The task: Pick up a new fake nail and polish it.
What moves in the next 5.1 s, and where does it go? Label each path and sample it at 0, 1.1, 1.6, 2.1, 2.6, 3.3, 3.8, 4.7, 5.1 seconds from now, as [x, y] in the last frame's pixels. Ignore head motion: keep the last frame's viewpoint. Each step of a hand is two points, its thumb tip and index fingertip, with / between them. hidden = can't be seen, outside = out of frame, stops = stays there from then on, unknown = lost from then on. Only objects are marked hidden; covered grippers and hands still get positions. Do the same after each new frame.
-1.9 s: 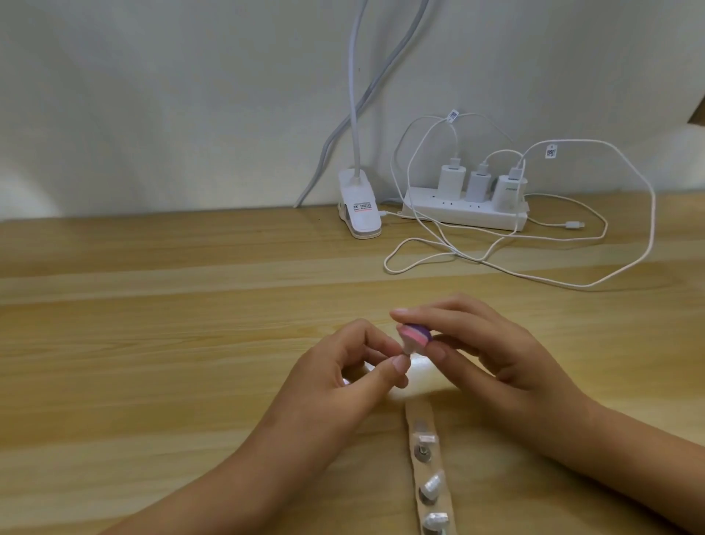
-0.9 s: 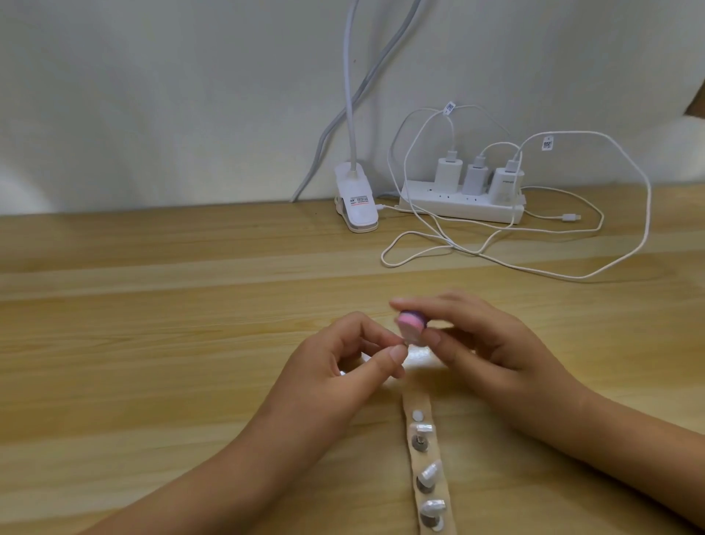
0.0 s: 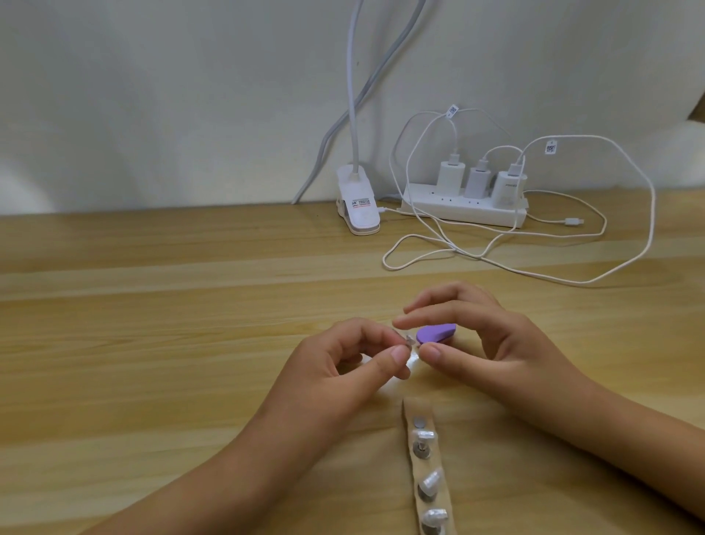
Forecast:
pink and purple nail buffer block: [435, 334] [435, 334] [435, 334] [435, 334] [435, 334] [425, 336] [416, 344] [419, 340] [425, 346]
fake nail on a small metal stand: [408, 341] [416, 351] [416, 351] [412, 354] [395, 327] [411, 354] [408, 347] stops
left hand: [410, 346]/[413, 345] [417, 364]/[421, 356] [417, 359]/[426, 358] [410, 361]/[420, 372] [396, 339]/[411, 334] [416, 362]/[414, 353] [410, 357]/[412, 352] [407, 354]/[410, 350] [405, 350]/[410, 346]
right hand: [424, 357]/[393, 331] [423, 355]/[415, 341] [422, 357]/[417, 341] [417, 355]/[399, 329] [435, 325]/[436, 243] [437, 340]/[415, 319] [433, 341]/[409, 321] [420, 339]/[398, 323] [425, 352]/[400, 327]

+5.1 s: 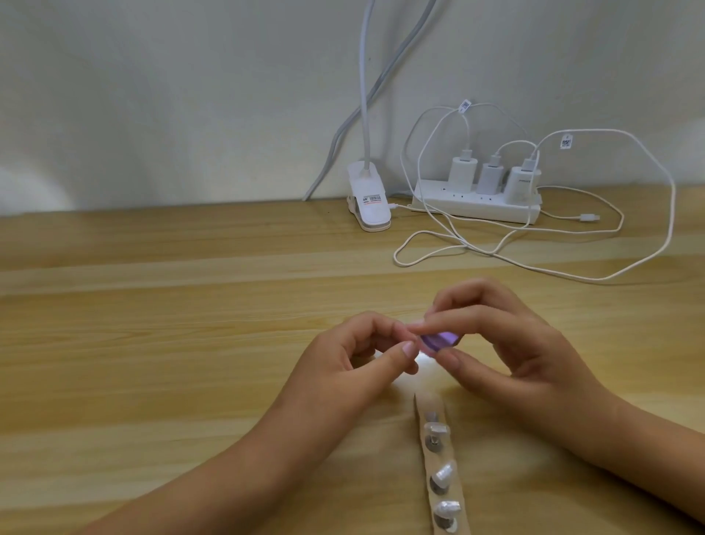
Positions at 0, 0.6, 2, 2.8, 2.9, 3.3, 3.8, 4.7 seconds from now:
pink and purple nail buffer block: [438, 341] [439, 342] [446, 308] [437, 335] [434, 337] [433, 337] [433, 341] [441, 333]
fake nail on a small metal stand: [420, 341] [418, 339] [403, 316] [420, 338] [424, 340] [427, 342] [426, 346] [424, 340]
left hand: [418, 345]/[423, 341] [418, 347]/[423, 346] [404, 326]/[419, 319] [427, 352]/[410, 343] [430, 354]/[410, 348] [432, 357]/[416, 352] [427, 356]/[419, 354] [424, 351]/[420, 351]
right hand: [438, 347]/[413, 322] [439, 346]/[418, 322] [463, 316]/[442, 291] [449, 330]/[425, 309] [450, 329]/[424, 310] [448, 331]/[427, 311] [441, 329]/[424, 314] [443, 327]/[429, 315]

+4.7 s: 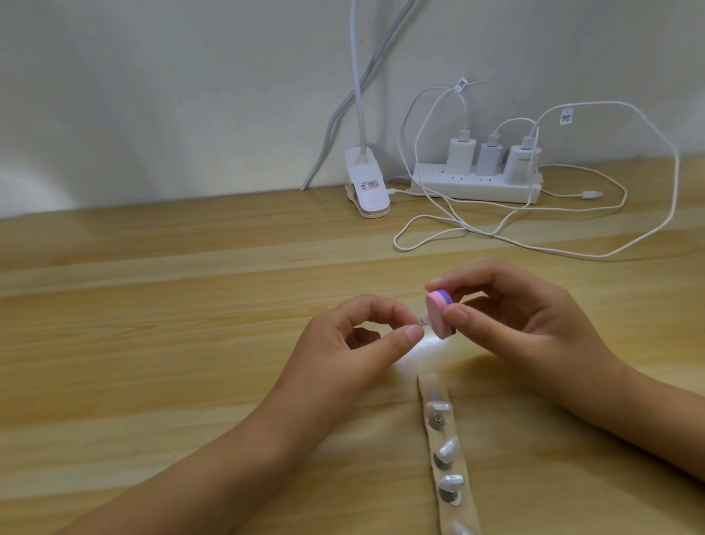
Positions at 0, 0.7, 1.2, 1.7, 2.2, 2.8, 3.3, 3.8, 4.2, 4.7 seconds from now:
pink and purple nail buffer block: [441, 313] [433, 328] [437, 321] [437, 313] [451, 304] [428, 324] [464, 281] [458, 290] [464, 277] [463, 268]
fake nail on a small metal stand: [424, 321] [422, 320] [422, 318] [430, 326] [426, 322] [416, 326] [440, 343] [445, 363] [440, 372] [440, 372]
fake nail on a small metal stand: [437, 416] [437, 416] [437, 416] [437, 416] [437, 416] [437, 416] [437, 416] [437, 416] [439, 387] [395, 310]
left hand: [424, 331]/[420, 332] [423, 329]/[419, 330] [428, 326]/[419, 326] [427, 336]/[425, 333] [425, 331]/[423, 330] [414, 330]/[415, 331] [446, 363]/[441, 351] [451, 375]/[447, 369] [444, 408]/[442, 387] [414, 330]/[407, 325]
right hand: [443, 307]/[428, 296] [435, 312]/[425, 306] [445, 310]/[428, 294] [440, 304]/[425, 295] [454, 299]/[439, 287] [433, 329]/[417, 314] [473, 271]/[448, 257] [466, 278]/[441, 268] [478, 263]/[449, 255] [476, 262]/[451, 241]

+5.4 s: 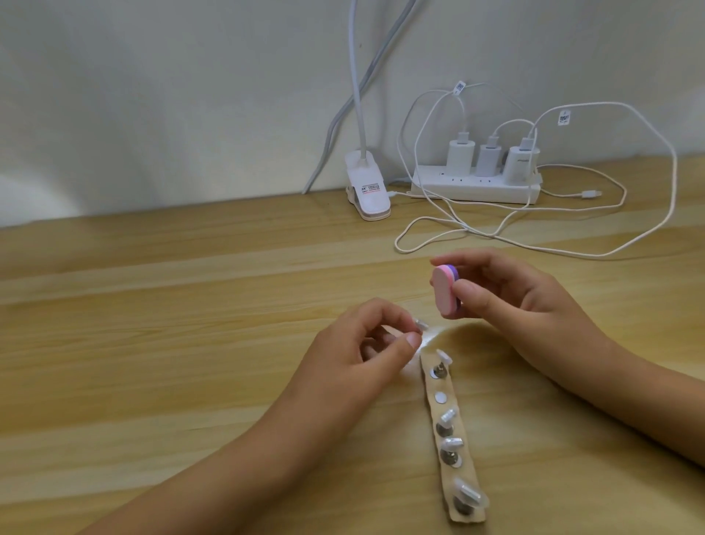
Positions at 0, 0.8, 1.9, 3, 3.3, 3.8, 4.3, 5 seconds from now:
pink and purple nail buffer block: [445, 289] [426, 315] [434, 307] [426, 314] [428, 310] [427, 316] [428, 305] [422, 332]
left hand: [422, 338]/[425, 334] [416, 332]/[422, 332] [422, 334]/[415, 343] [417, 327]/[432, 331] [424, 332]/[430, 337] [421, 331]/[433, 333] [417, 331]/[429, 334] [429, 337]/[437, 349]
right hand: [460, 290]/[433, 263] [433, 320]/[411, 298] [451, 312]/[427, 281] [431, 321]/[414, 304] [431, 333]/[429, 294] [435, 326]/[410, 304] [429, 320]/[414, 297] [431, 331]/[403, 314]

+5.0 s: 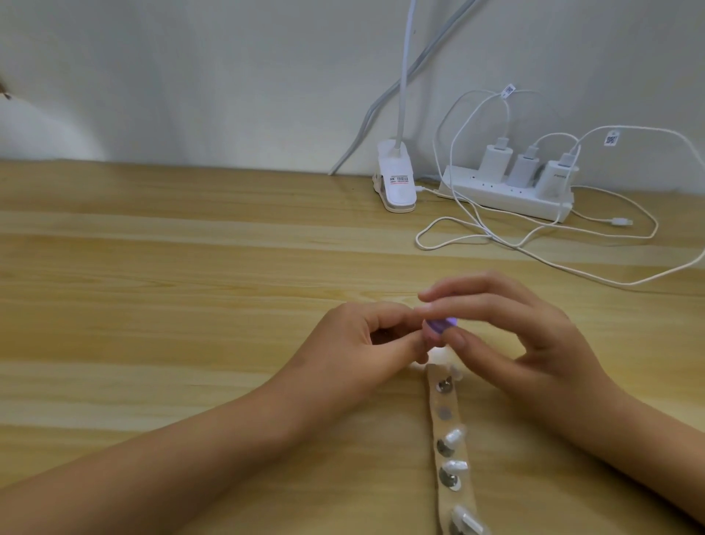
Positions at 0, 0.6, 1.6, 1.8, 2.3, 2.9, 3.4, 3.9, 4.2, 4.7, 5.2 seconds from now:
pink and purple nail buffer block: [439, 328] [446, 311] [448, 308] [447, 308] [449, 306] [455, 301] [460, 294] [465, 299] [459, 305] [454, 313] [450, 315]
fake nail on a small metal stand: hidden hidden [434, 316] [434, 317] [430, 310] [421, 298] [414, 293] [435, 311] [441, 316] [436, 315] [435, 314]
left hand: [444, 335]/[451, 347] [439, 329]/[448, 339] [433, 324]/[444, 333] [434, 323]/[445, 334] [431, 319]/[441, 328] [424, 308]/[435, 313] [420, 303]/[432, 296] [441, 325]/[433, 319] [440, 326]/[435, 324] [442, 328]/[431, 329] [436, 326]/[428, 330]
right hand: [448, 327]/[422, 306] [444, 320]/[429, 298] [452, 319]/[439, 296] [454, 313]/[439, 294] [458, 313]/[440, 296] [466, 306]/[446, 286] [481, 302]/[451, 278] [480, 298]/[458, 277] [471, 307]/[453, 286] [465, 314]/[449, 292] [467, 309]/[447, 291]

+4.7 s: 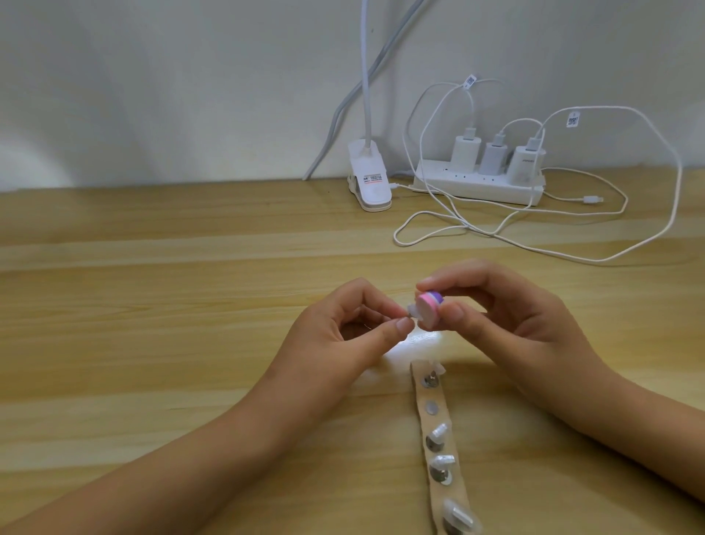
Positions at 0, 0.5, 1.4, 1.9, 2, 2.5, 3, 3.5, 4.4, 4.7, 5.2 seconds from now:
right hand: [440, 309]/[424, 288] [442, 303]/[422, 287] [437, 307]/[427, 293] [446, 297]/[433, 283] [446, 298]/[433, 283] [450, 293]/[435, 281] [444, 300]/[428, 284] [447, 299]/[430, 284] [437, 304]/[429, 294] [445, 299]/[430, 286] [426, 305]/[421, 300]

